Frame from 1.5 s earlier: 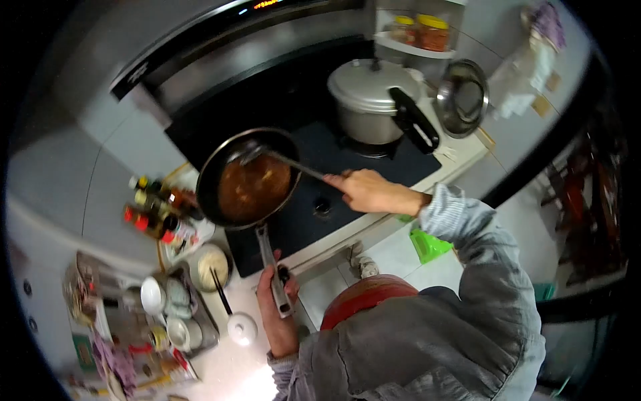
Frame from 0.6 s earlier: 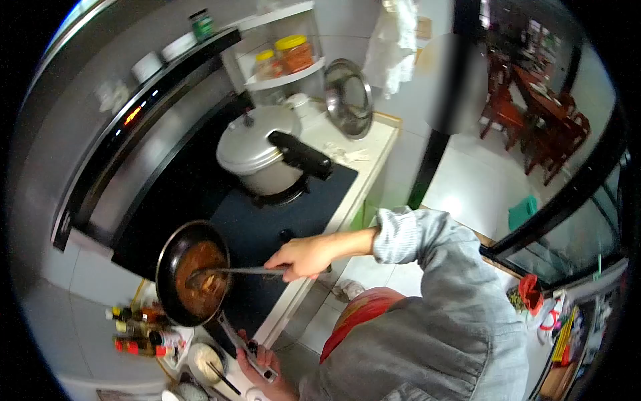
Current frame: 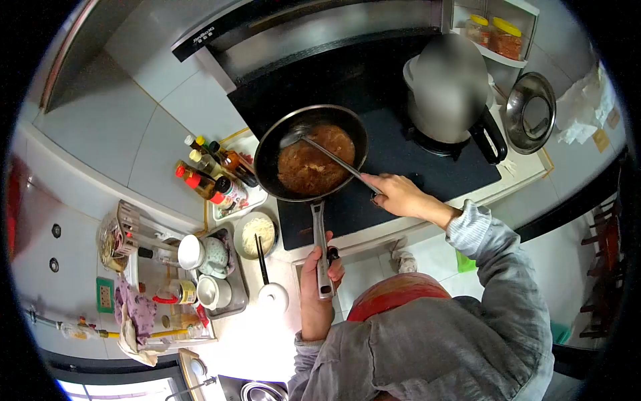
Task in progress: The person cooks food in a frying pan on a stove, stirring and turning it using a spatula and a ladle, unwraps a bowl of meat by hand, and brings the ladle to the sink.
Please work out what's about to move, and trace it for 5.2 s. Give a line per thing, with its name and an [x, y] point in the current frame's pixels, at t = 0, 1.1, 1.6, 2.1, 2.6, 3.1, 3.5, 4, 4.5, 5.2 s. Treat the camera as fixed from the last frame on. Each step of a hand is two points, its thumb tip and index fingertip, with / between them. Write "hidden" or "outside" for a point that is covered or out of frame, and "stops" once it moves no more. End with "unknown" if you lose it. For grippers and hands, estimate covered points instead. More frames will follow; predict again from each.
long steel ladle: [335, 159] [364, 171] [360, 167] [361, 177] stops
small black lighter-like device: [333, 255] [333, 254] [333, 253] [347, 278] [352, 279] [358, 279] [348, 287] [335, 295] [325, 314] [353, 313]
left hand: [315, 249]/[330, 235] [316, 250]/[331, 235] [315, 249]/[330, 236] [329, 277]/[343, 271] [360, 283]/[359, 273] [344, 283]/[353, 276] [346, 285]/[349, 277] [326, 295]/[331, 292] [316, 315]/[321, 310] [343, 315]/[348, 308]
right hand: [381, 197]/[366, 174] [420, 215]/[406, 191] [400, 209]/[391, 186] [406, 192]/[392, 196] [358, 287]/[354, 283] [379, 200]/[373, 190] [375, 198]/[373, 189] [375, 195]/[375, 186] [384, 192]/[382, 188] [381, 185]/[377, 184]

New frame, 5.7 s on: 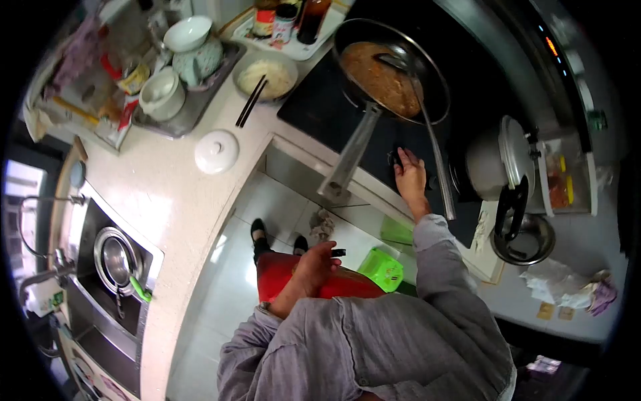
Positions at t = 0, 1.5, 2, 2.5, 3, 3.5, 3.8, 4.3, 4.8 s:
black frying pan with steel handle: [391, 74] [391, 74] [391, 74] [391, 74] [391, 74] [403, 76] [406, 76] [403, 75] [400, 71]
long steel ladle: [429, 125] [429, 125] [429, 125] [429, 125] [429, 125] [438, 137] [440, 131] [443, 116] [436, 105]
small black lighter-like device: [338, 253] hidden hidden hidden [365, 196] [374, 155] [380, 164] [369, 165] [377, 151]
left hand: [329, 244]/[334, 244] [381, 244]/[382, 241] [382, 241]/[382, 238] [383, 234]/[383, 231] [357, 190]/[360, 188] [351, 147]/[365, 149] [374, 163]/[375, 145] [378, 161]/[368, 136] [363, 150]/[370, 132]
right hand: [399, 165]/[401, 150] [357, 233]/[357, 225] [360, 232]/[361, 224] [358, 233]/[362, 226] [449, 189]/[438, 175] [457, 195]/[451, 169] [459, 192]/[460, 168] [465, 179]/[467, 155] [447, 164]/[451, 141]

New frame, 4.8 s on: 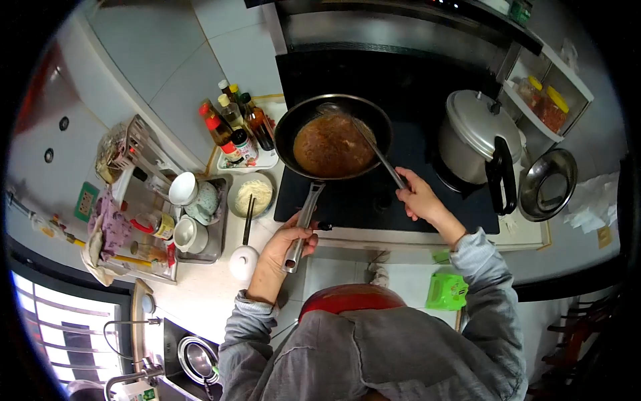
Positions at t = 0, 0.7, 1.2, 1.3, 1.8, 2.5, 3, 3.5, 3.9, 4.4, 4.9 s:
long steel ladle: [374, 146] [347, 157] [357, 160] [354, 157] [377, 150] [381, 152] [382, 153] [381, 154] [380, 153] [376, 156] [362, 170]
right hand: [401, 193]/[398, 170] [368, 204]/[371, 176] [362, 209]/[373, 185] [360, 205]/[370, 181] [379, 197]/[388, 173] [390, 205]/[395, 179] [391, 206]/[396, 178] [389, 208]/[395, 182] [387, 209]/[394, 186] [380, 212]/[388, 186] [363, 223]/[374, 197]

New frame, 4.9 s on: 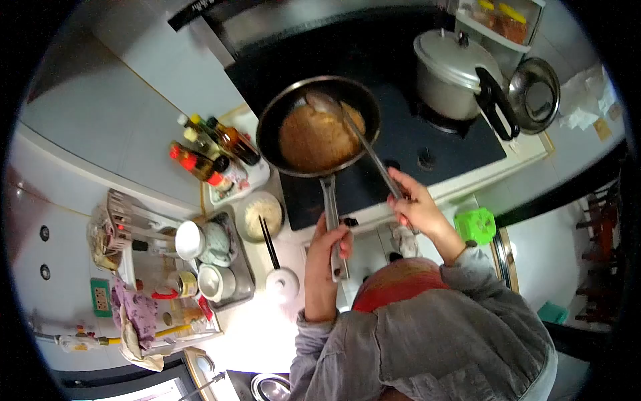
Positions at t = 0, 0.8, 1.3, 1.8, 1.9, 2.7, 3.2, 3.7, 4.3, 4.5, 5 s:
black frying pan with steel handle: [319, 127] [315, 147] [307, 147] [306, 140] [305, 140] [323, 124] [335, 117] stops
long steel ladle: [367, 147] [389, 172] [380, 171] [373, 158] [370, 157] [369, 138] [372, 139] [374, 138] [381, 132] stops
small black lighter-like device: [350, 223] [339, 225] [332, 228] [328, 227] [328, 227] [338, 222] [345, 220] [350, 218] stops
left hand: [342, 228]/[339, 215] [329, 230]/[329, 209] [323, 233]/[323, 220] [319, 234]/[318, 218] [319, 233]/[319, 219] [318, 235]/[320, 212] [333, 232]/[334, 212] [340, 232]/[340, 213] stops
right hand: [392, 202]/[390, 171] [398, 216]/[403, 186] [393, 224]/[398, 190] [382, 210]/[391, 179] [377, 205]/[385, 175] [387, 184]/[386, 156] [402, 183]/[390, 154] [406, 182]/[393, 153] [411, 175]/[398, 146] stops

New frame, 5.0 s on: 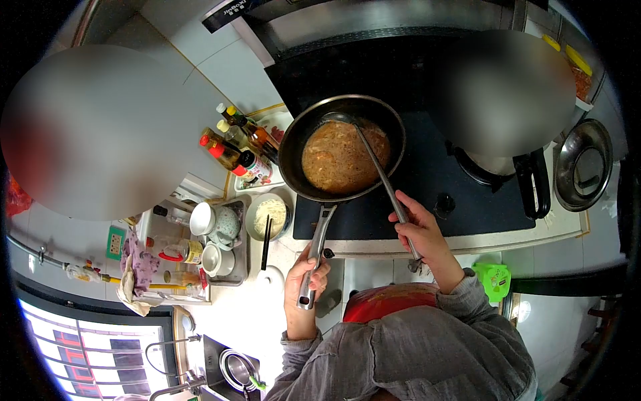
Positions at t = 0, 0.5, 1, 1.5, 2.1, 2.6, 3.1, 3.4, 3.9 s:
black frying pan with steel handle: [342, 149] [339, 150] [203, 232] [280, 190] [339, 161] [348, 171] [358, 176] [351, 166] [336, 158]
long steel ladle: [382, 174] [382, 178] [388, 208] [382, 205] [373, 202] [379, 231] [396, 241] [392, 239] [386, 206]
small black lighter-like device: [327, 254] [327, 253] hidden hidden hidden hidden hidden hidden [321, 271]
left hand: [311, 262]/[320, 242] [311, 264]/[320, 241] [246, 233]/[224, 208] [270, 115]/[270, 92] [307, 265]/[311, 244] [306, 264]/[326, 260] [311, 281]/[328, 269] [307, 273]/[322, 261] [309, 274]/[325, 257]
right hand: [400, 228]/[399, 193] [400, 227]/[399, 193] [393, 226]/[391, 193] [387, 240]/[387, 209] [368, 253]/[381, 222] [365, 281]/[380, 244] [381, 282]/[393, 249] [381, 281]/[395, 250] [385, 252]/[397, 222]

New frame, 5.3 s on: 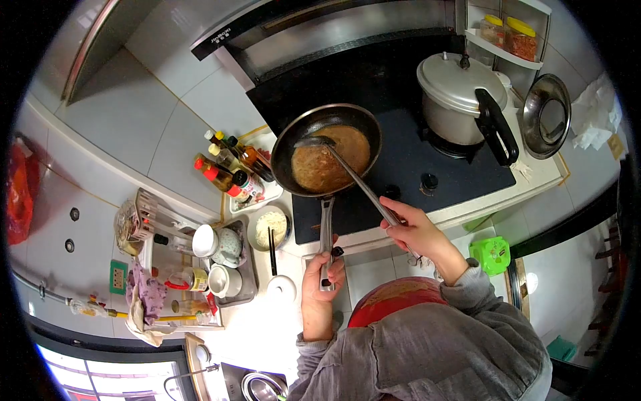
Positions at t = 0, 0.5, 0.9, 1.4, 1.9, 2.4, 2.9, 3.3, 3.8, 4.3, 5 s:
black frying pan with steel handle: [327, 150] [326, 151] [325, 151] [323, 150] [324, 149] [327, 148] [328, 147] [317, 152] [307, 160] stops
long steel ladle: [358, 180] [355, 207] [355, 198] [358, 174] [344, 180] [356, 188] [389, 157] [382, 172] [371, 170] stops
right hand: [387, 232]/[381, 200] [385, 245]/[375, 215] [374, 234]/[370, 206] [373, 210]/[370, 182] [365, 212]/[359, 190] [394, 224]/[383, 197] [417, 199]/[407, 172] [407, 202]/[399, 179] [403, 205]/[396, 185] stops

